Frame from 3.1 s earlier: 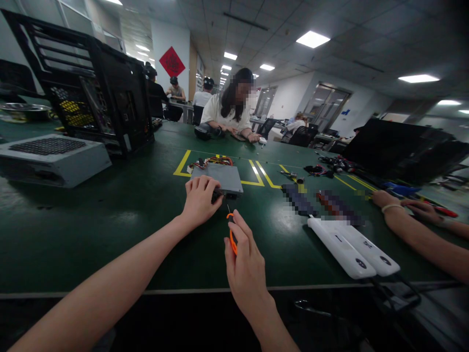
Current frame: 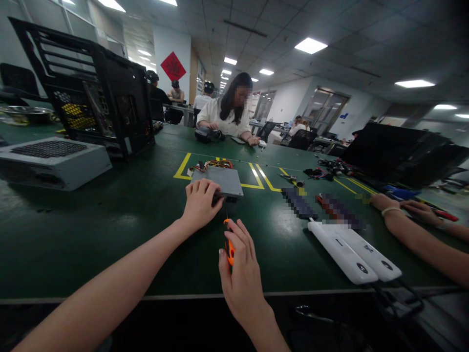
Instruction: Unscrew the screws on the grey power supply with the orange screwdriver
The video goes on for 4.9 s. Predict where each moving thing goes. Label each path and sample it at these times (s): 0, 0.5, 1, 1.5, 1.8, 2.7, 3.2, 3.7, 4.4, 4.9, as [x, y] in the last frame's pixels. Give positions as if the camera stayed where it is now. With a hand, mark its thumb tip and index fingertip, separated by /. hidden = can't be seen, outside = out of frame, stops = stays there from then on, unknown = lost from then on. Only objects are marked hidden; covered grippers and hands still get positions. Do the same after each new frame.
right hand: [226, 251]/[224, 232] [229, 249]/[234, 231] [233, 245]/[238, 244] [231, 245]/[229, 237] [234, 246]/[231, 236] [228, 232]/[221, 233] stops

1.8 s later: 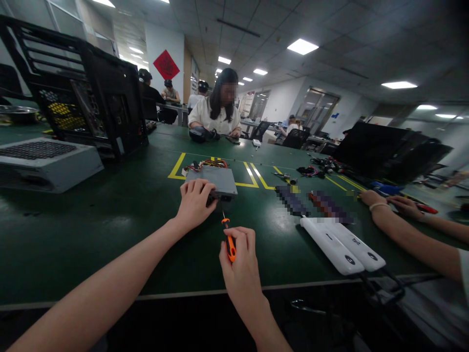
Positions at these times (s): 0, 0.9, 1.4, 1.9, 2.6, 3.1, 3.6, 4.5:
right hand: [228, 243]/[225, 234] [223, 230]/[215, 231] [223, 230]/[215, 229] [224, 228]/[216, 228] stops

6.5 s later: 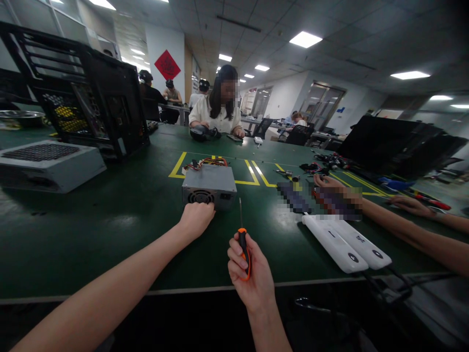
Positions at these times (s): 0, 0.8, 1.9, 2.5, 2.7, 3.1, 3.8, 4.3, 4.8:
orange and black screwdriver: [243, 242] [236, 251] [229, 254] [227, 256] [227, 255] [235, 248] [237, 237] [236, 233] [235, 231]
left hand: [215, 211]/[210, 212] [220, 200]/[220, 201] [219, 203]/[220, 202] [218, 208]/[221, 205] [219, 207]/[223, 202] [226, 216]/[231, 212] [224, 216]/[227, 214] [227, 218]/[229, 216] [240, 212]/[238, 223]
right hand: [245, 236]/[238, 237] [238, 243]/[229, 247] [231, 246]/[221, 252] [228, 247]/[219, 254] [229, 247]/[219, 253] [236, 240]/[229, 243] [237, 230]/[233, 230] [238, 228]/[234, 227] [238, 234]/[233, 226]

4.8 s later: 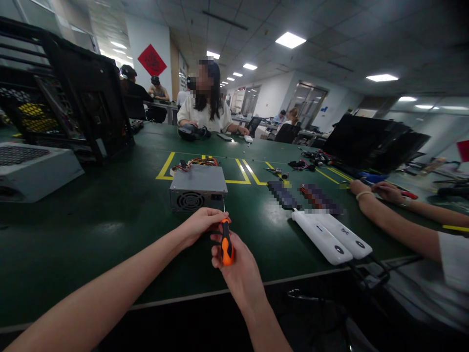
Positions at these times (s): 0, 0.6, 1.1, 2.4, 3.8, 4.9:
orange and black screwdriver: [226, 233] [231, 229] [233, 230] [237, 229] [237, 225] [230, 220]
left hand: [231, 213]/[229, 224] [211, 199]/[213, 199] [200, 193]/[205, 188] [200, 194]/[204, 188] [203, 197]/[210, 188] [203, 198]/[210, 189]
right hand: [229, 236]/[224, 228] [223, 249]/[225, 236] [229, 246]/[228, 230] [233, 239]/[233, 227] [235, 240]/[232, 223] [232, 241]/[224, 222]

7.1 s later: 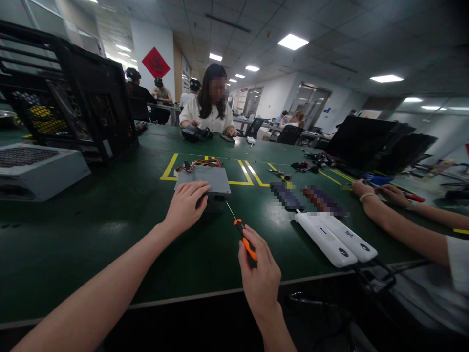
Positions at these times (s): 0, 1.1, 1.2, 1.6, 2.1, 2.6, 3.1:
orange and black screwdriver: [243, 233] [243, 224] [239, 230] [236, 231] [237, 228] [237, 221] [238, 220]
right hand: [245, 245]/[242, 231] [241, 235]/[243, 224] [240, 239]/[240, 224] [235, 243]/[234, 224] [238, 242]/[236, 219] [241, 233]/[234, 212] [243, 238]/[237, 223]

